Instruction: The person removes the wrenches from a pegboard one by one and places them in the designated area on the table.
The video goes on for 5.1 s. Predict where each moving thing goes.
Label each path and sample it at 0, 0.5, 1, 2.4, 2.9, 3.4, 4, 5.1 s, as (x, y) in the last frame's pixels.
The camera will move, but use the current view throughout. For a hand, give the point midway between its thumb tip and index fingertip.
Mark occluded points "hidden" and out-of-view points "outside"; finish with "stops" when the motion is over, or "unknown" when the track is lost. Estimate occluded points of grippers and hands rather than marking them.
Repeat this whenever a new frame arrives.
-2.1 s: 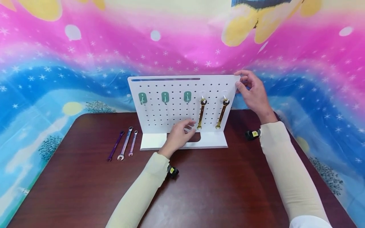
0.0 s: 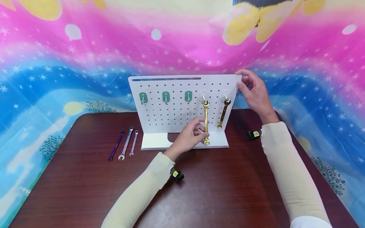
gold combination wrench: (206, 122) (206, 123) (207, 124) (204, 126) (175, 139) (143, 150) (116, 146) (105, 146)
left hand: (210, 129) (210, 129) (212, 129) (209, 130) (179, 143) (147, 150) (120, 145) (109, 147)

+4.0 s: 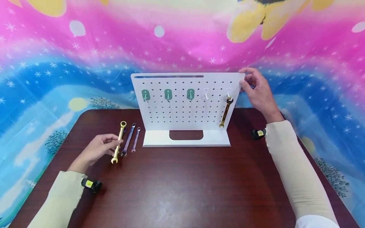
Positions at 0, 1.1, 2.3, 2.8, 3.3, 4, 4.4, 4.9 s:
gold combination wrench: (119, 142) (108, 142) stops
left hand: (122, 142) (111, 143) (109, 144) (111, 140) (150, 135) (207, 130) (220, 122) (225, 123)

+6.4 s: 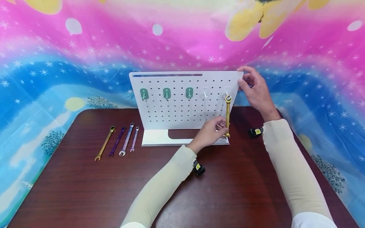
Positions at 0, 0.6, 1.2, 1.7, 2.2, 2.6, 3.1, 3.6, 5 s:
gold combination wrench: (228, 117) (230, 118) (232, 119) (234, 120) (217, 127) (194, 136) (163, 138) (131, 139) (93, 143)
left hand: (231, 128) (235, 126) (237, 124) (239, 125) (222, 131) (198, 138) (166, 139) (133, 139) (96, 142)

